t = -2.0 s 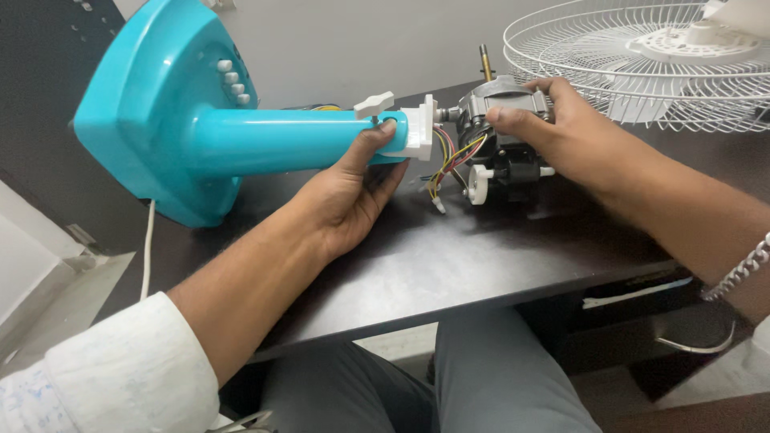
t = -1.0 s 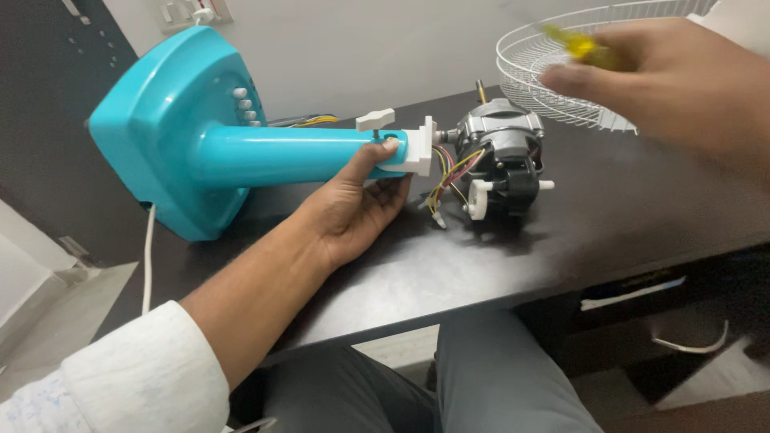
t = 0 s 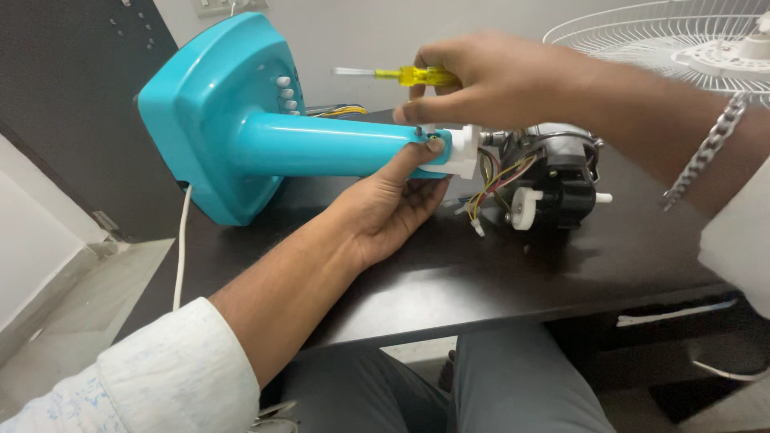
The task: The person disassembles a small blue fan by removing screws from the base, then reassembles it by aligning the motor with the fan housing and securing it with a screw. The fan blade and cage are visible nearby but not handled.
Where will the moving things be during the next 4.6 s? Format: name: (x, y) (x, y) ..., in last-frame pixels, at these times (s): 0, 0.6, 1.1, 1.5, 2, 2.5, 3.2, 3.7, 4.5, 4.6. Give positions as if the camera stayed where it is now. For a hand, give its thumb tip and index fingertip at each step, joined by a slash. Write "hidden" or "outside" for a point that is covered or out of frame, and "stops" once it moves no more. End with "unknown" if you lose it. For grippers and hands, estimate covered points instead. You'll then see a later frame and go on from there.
yellow screwdriver: (411, 76) (418, 98) (437, 98) (448, 53) (451, 42) (479, 20) (482, 50) (448, 103) stops
right hand: (403, 122)/(423, 85) (431, 116)/(423, 92) (417, 124)/(448, 92) (419, 79)/(442, 86) (439, 73)/(485, 98) (444, 47)/(450, 97) (461, 76)/(437, 72) (431, 124)/(412, 96) (435, 118)/(420, 97) (436, 117)/(416, 94)

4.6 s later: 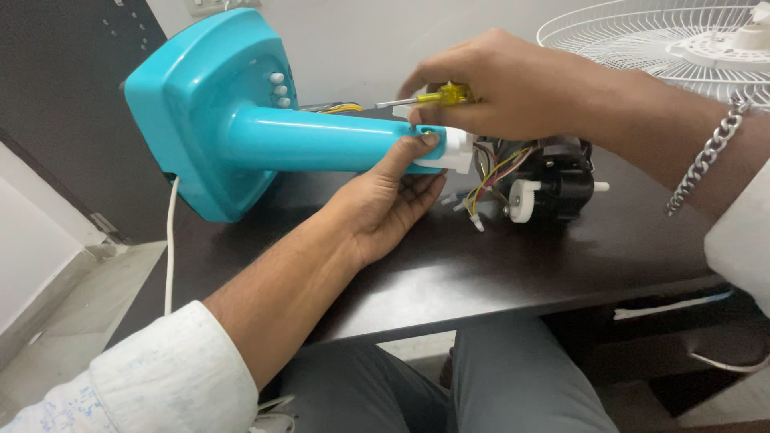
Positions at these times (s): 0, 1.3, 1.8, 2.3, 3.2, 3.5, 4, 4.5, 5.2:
yellow screwdriver: (443, 96) (427, 92) (424, 100) (410, 83) (401, 90) (432, 82) (396, 94) (418, 93) (440, 97)
right hand: (429, 116)/(409, 93) (415, 122)/(399, 97) (428, 127)/(413, 104) (401, 118)/(399, 91) (405, 114)/(394, 96) (411, 125)/(396, 87) (391, 107)/(377, 89) (400, 121)/(398, 92) (440, 122)/(396, 116)

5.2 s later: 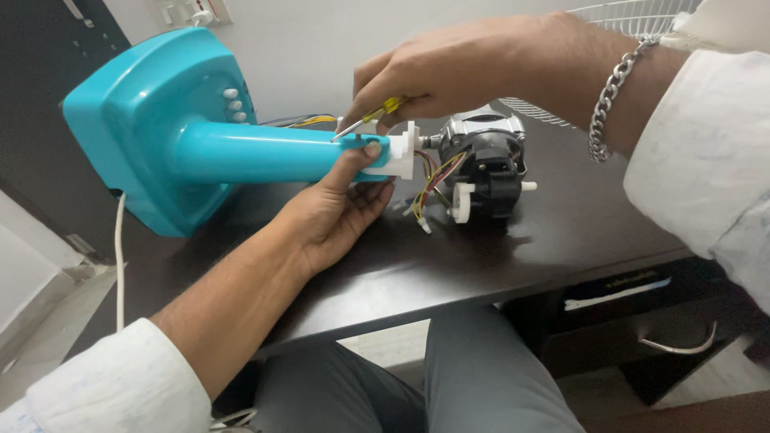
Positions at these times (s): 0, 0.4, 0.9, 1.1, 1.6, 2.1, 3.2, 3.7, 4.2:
yellow screwdriver: (385, 108) (375, 114) (373, 102) (370, 99) (387, 85) (434, 74) (382, 57) (373, 58) (365, 64)
right hand: (387, 131)/(346, 127) (383, 128)/(351, 126) (365, 137)/(356, 118) (355, 137)/(366, 116) (342, 103)/(356, 88) (434, 86)/(429, 57) (379, 31)/(371, 28) (362, 27)/(361, 40) (362, 40)/outside

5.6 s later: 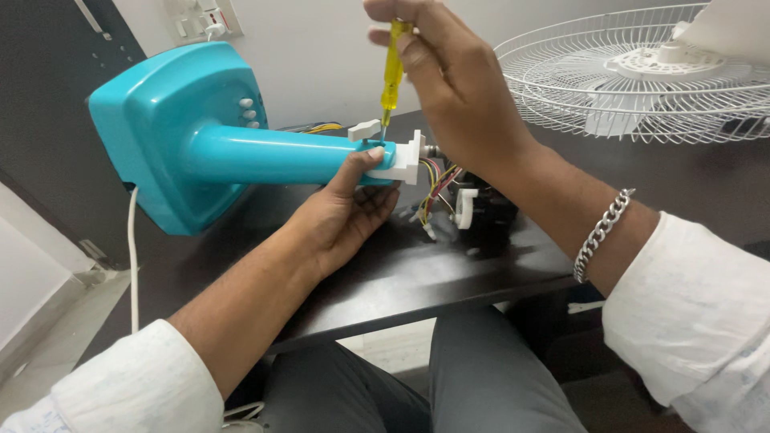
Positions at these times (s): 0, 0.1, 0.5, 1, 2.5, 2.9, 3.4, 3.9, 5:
yellow screwdriver: (392, 75) (385, 74) (377, 75) (373, 70) (377, 70) (376, 71) (365, 73) (372, 66) (379, 72)
right hand: (393, 33)/(372, 10) (375, 41)/(361, 0) (371, 36)/(345, 10) (376, 36)/(349, 12) (378, 55)/(360, 9) (360, 67)/(360, 25) (356, 62)/(340, 19) (354, 67)/(363, 59) (366, 71)/(373, 66)

